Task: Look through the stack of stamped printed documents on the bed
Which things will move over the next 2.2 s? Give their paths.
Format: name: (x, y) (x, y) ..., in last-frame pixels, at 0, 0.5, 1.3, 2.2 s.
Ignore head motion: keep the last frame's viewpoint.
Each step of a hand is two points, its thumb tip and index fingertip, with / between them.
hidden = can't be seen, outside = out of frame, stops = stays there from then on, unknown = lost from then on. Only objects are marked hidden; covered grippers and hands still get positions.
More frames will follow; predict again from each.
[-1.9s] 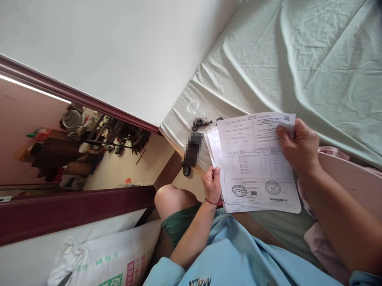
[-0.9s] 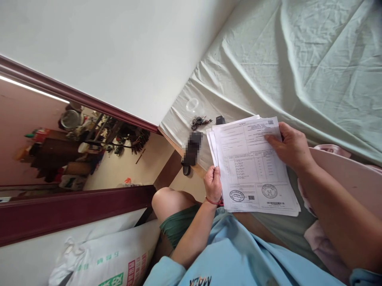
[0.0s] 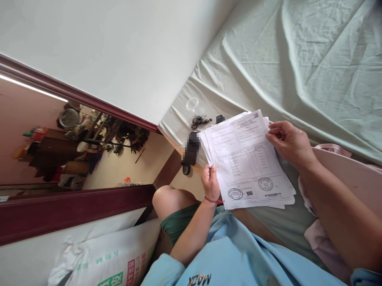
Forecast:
stack of stamped printed documents: (246, 161) (251, 159) (252, 161) (254, 161)
right hand: (266, 136)/(267, 130) (283, 129)/(281, 128) (269, 136)/(271, 129) (271, 135)/(269, 135)

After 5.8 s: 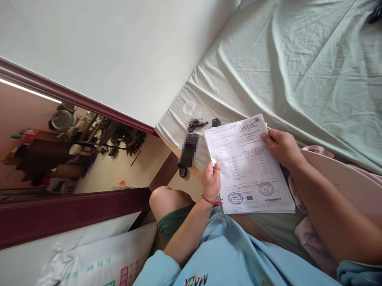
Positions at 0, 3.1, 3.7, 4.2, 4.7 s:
stack of stamped printed documents: (248, 166) (244, 161) (240, 161) (248, 169) (244, 176)
left hand: (218, 161)/(220, 164) (210, 143)/(212, 149) (204, 149)/(206, 148) (224, 160)/(225, 163) (218, 153)/(223, 150)

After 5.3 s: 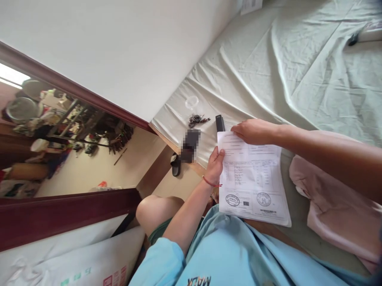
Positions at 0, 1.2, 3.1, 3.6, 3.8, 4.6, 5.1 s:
stack of stamped printed documents: (251, 177) (254, 175) (257, 180) (253, 170) (250, 170) (245, 170) (246, 171)
left hand: (226, 148)/(226, 148) (224, 140)/(221, 143) (217, 150)/(219, 152) (228, 167)/(227, 180) (225, 170)/(223, 185) (221, 170)/(223, 180) (223, 169)/(223, 181)
right hand: (236, 135)/(237, 139) (231, 136)/(233, 141) (245, 135)/(244, 139) (253, 128)/(253, 131) (252, 128)/(255, 132) stops

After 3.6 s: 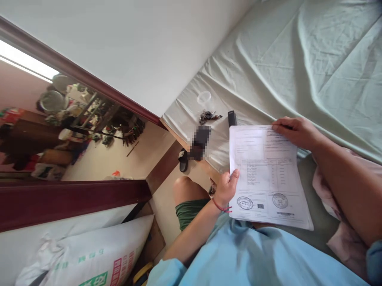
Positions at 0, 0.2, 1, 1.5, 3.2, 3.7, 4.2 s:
stack of stamped printed documents: (267, 174) (265, 174) (259, 173) (259, 174) (263, 181) (260, 174) (260, 174)
left hand: (240, 169)/(238, 182) (237, 172)/(233, 186) stops
right hand: (271, 127)/(270, 131) (270, 128)/(272, 132) (270, 133)/(275, 130) (268, 131)/(272, 131) (306, 194)/(288, 192) (270, 126)/(274, 126) (267, 133)/(267, 125)

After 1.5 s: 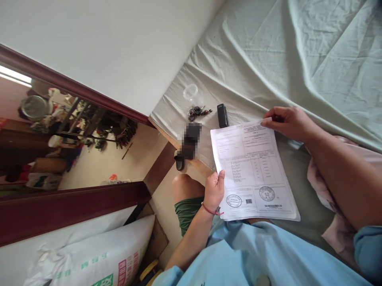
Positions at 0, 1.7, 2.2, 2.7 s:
stack of stamped printed documents: (252, 170) (253, 181) (254, 170) (254, 169)
right hand: (260, 124)/(264, 123) (299, 194)/(281, 190) (262, 118)/(266, 118) (259, 125)/(259, 117)

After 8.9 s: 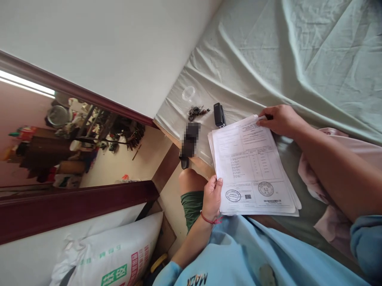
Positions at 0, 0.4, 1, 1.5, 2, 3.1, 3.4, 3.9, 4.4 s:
left hand: (223, 177)/(226, 179) (222, 173)/(224, 176) (220, 176)/(220, 178) (219, 174)/(219, 176) (223, 177)/(223, 173) (224, 180)/(223, 176) (222, 181)/(222, 175) (217, 179)/(211, 176) (221, 176)/(219, 176)
right hand: (257, 122)/(258, 123) (263, 119)/(258, 119) (255, 124)/(253, 121) (259, 113)/(262, 113) (259, 112)/(259, 114) (268, 108)/(268, 109) (280, 96)/(277, 95) (264, 120)/(269, 121) (262, 122)/(267, 122)

